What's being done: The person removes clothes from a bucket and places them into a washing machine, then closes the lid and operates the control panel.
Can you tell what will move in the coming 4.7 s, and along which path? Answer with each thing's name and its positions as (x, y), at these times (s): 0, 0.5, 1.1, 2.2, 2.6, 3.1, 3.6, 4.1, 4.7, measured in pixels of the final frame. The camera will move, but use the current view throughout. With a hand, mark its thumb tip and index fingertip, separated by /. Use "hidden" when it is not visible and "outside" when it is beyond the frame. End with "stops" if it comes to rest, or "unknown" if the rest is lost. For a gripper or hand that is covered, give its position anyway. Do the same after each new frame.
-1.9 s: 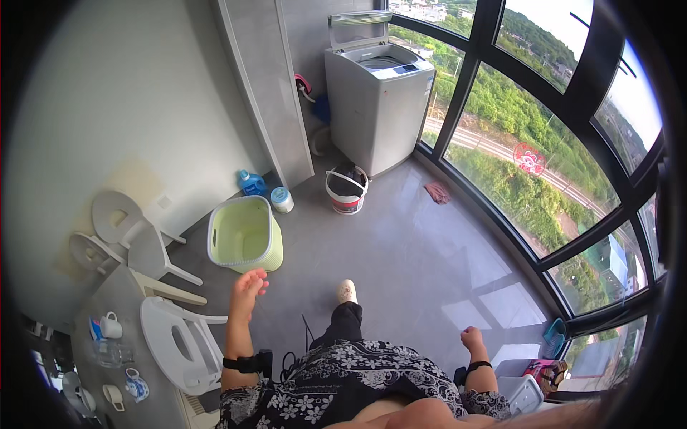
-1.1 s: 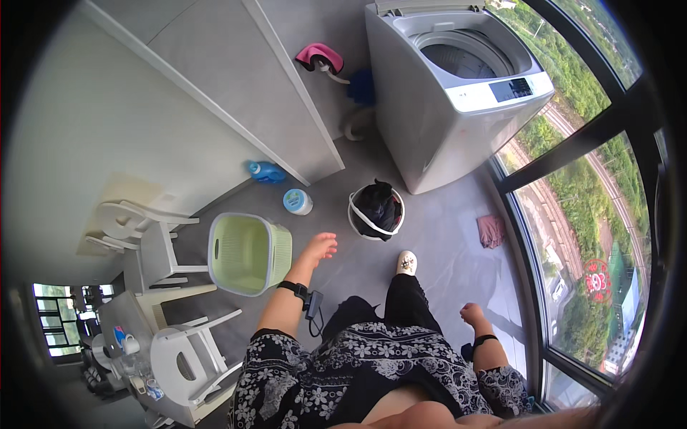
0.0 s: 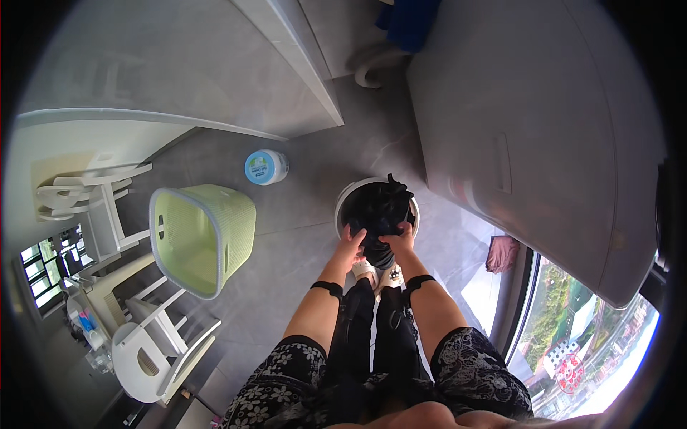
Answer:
white and red plastic bucket: (376, 214) (376, 214) (376, 214) (376, 214) (376, 214) (376, 214) (388, 214) (364, 269) hidden
bundle of black and navy clothes: (379, 214) (389, 260) hidden (611, 83) (566, 120) stops
left hand: (365, 231)/(353, 229) (360, 323)/(364, 293) (607, 366)/(640, 275) unknown
right hand: (383, 240)/(399, 227) (415, 321)/(436, 296) unknown

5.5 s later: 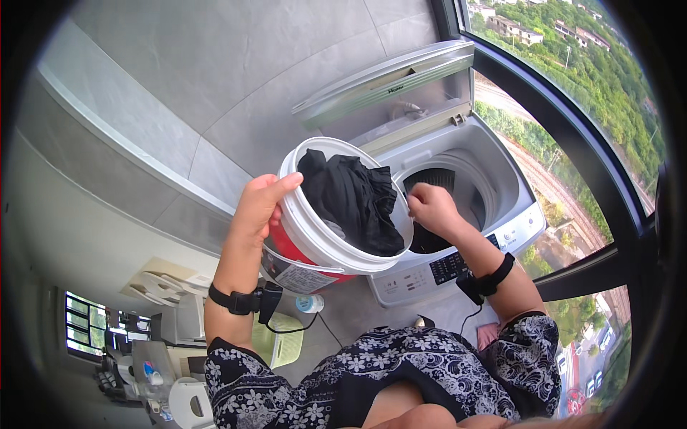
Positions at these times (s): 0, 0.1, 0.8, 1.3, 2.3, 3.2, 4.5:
black garment with gathered waistband: (352, 201) (354, 189) (448, 148) (428, 152) (435, 216) hidden hidden
gray garment: hidden hidden (354, 209) (354, 209) (412, 136) (443, 179) hidden
slate blue garment: hidden hidden hidden hidden (332, 213) (332, 213) (350, 207)
left hand: (299, 175)/(291, 191) (315, 166)/(305, 181) (311, 175)/(307, 184) (314, 177)/(308, 185) (301, 180)/(292, 191) (313, 178)/(302, 187) (318, 189)/(309, 194)
right hand: (400, 208)/(404, 209) (361, 213)/(378, 179) (458, 143)/(460, 139) (439, 106)/(439, 104) (433, 116)/(430, 108) (427, 133)/(436, 140) (358, 207)/(347, 186)

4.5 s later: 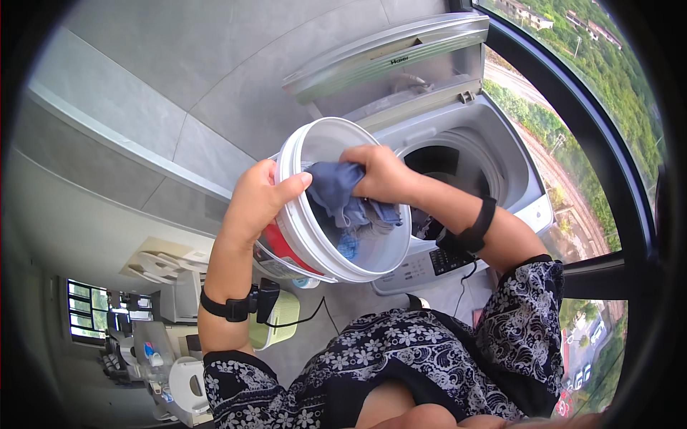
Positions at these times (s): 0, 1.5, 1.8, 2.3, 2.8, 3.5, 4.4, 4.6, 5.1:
black garment: (325, 223) (372, 200) (426, 168) hidden hidden hidden hidden hidden hidden
black garment with straps: hidden hidden (346, 164) (370, 183) (455, 171) hidden hidden hidden hidden
pale blue-gray clothes: hidden hidden (349, 209) (349, 209) (349, 209) (344, 209) (447, 170) (474, 186) hidden
left hand: (309, 175)/(298, 179) (323, 178)/(309, 178) (294, 176)/(286, 181) (331, 176)/(316, 172) (300, 167)/(288, 178) (306, 189)/(294, 187) (310, 188)/(295, 185) (298, 194)/(287, 190) (314, 209)/(296, 202)
right hand: (355, 192)/(343, 168) (383, 181)/(373, 166) (483, 103)/(481, 96) (396, 210)/(369, 173) (483, 149)/(489, 128) (362, 206)/(340, 184) (479, 112)/(477, 114) (479, 127)/(486, 125) (346, 248)/(320, 230)

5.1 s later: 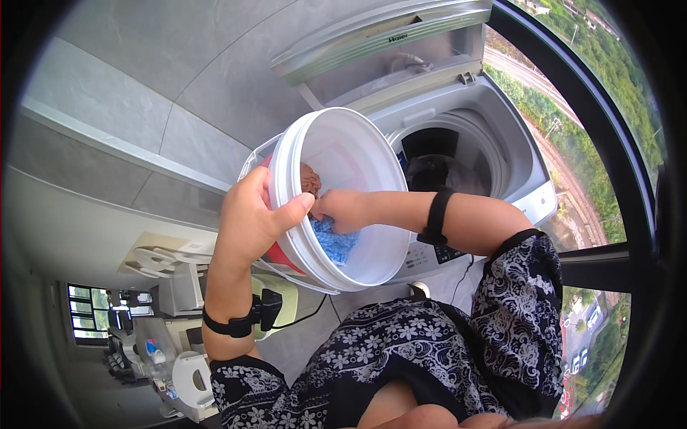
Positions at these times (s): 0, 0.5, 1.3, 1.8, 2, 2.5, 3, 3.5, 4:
white and red plastic bucket: (333, 201) (323, 191) (320, 196) (331, 200) (330, 201) (316, 196) stops
blue checkered garment: (335, 237) (422, 161) (417, 206) (417, 217) stops
pink and brown clothes: (309, 182) (309, 182) (309, 182) (321, 208) (323, 213) (396, 157) (455, 147) (459, 157) (442, 164)
left hand: (308, 199)/(289, 192) (286, 165)/(276, 166) (285, 170)/(272, 172) (299, 185)/(283, 180) (294, 187)/(280, 182) (267, 174)/(262, 177) (278, 167)/(263, 178) (286, 168)/(275, 171) (322, 146)/(298, 150)
right hand: (343, 236)/(315, 219) (454, 130)/(454, 120) (415, 175)/(418, 180) (319, 226)/(294, 192) (310, 212)/(293, 192) (443, 112)/(435, 104) (522, 107)/(520, 103) (499, 120)/(500, 122) (468, 132)/(477, 133)

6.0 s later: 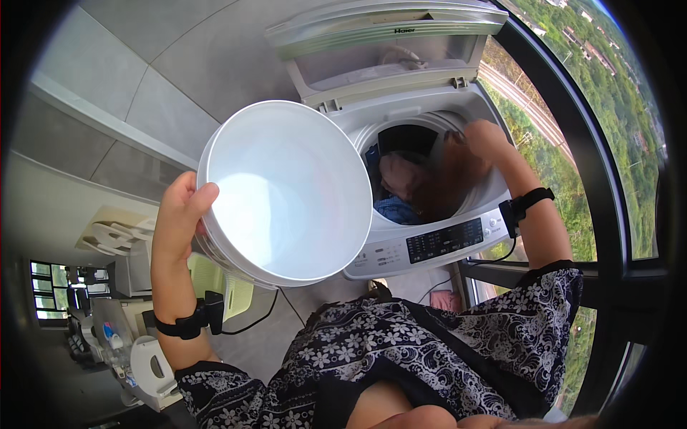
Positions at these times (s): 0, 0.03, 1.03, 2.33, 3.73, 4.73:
white and red plastic bucket: (284, 194) (283, 196) (254, 290) (282, 306) (274, 291) (277, 294)
washing machine lid: (386, 45) (386, 45) (392, 39) (442, 149) (427, 148) (427, 148)
pink and brown clothes: (427, 177) (427, 177) (416, 187) hidden hidden hidden
left hand: (215, 187)/(213, 191) (211, 190)/(211, 194) (220, 305)/(222, 309) (268, 320)/(271, 324) (250, 308)/(251, 314) (255, 311)/(255, 316)
right hand: (474, 143)/(471, 139) (473, 144)/(471, 140) (414, 40)/(421, 17) (514, 195)/(518, 189) (450, 263)/(440, 243) (454, 262)/(451, 241)

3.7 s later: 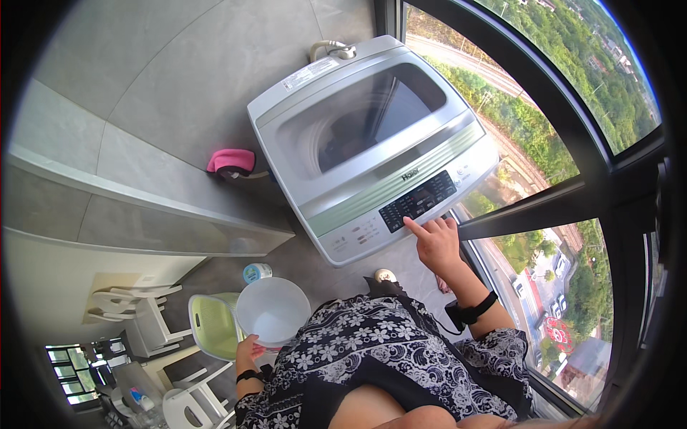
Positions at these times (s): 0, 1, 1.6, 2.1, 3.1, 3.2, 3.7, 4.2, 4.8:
white and red plastic bucket: (273, 313) (277, 315) (282, 313) (282, 314) (286, 311) (285, 312) (286, 316) (289, 319) (298, 304)
left hand: (255, 336)/(258, 341) (260, 337)/(262, 342) (266, 334)/(267, 342) (266, 336)/(268, 343) (268, 334)/(269, 340) (267, 334)/(269, 338) (270, 337)/(271, 345) (274, 340)/(276, 345) (298, 320)/(301, 323)
right hand: (425, 236)/(407, 220) (429, 234)/(419, 215) (431, 233)/(419, 213) (447, 223)/(439, 202) (448, 220)/(438, 202) (449, 219)/(438, 201) (449, 219)/(439, 202) (467, 201)/(459, 181) (382, 280)/(387, 281)

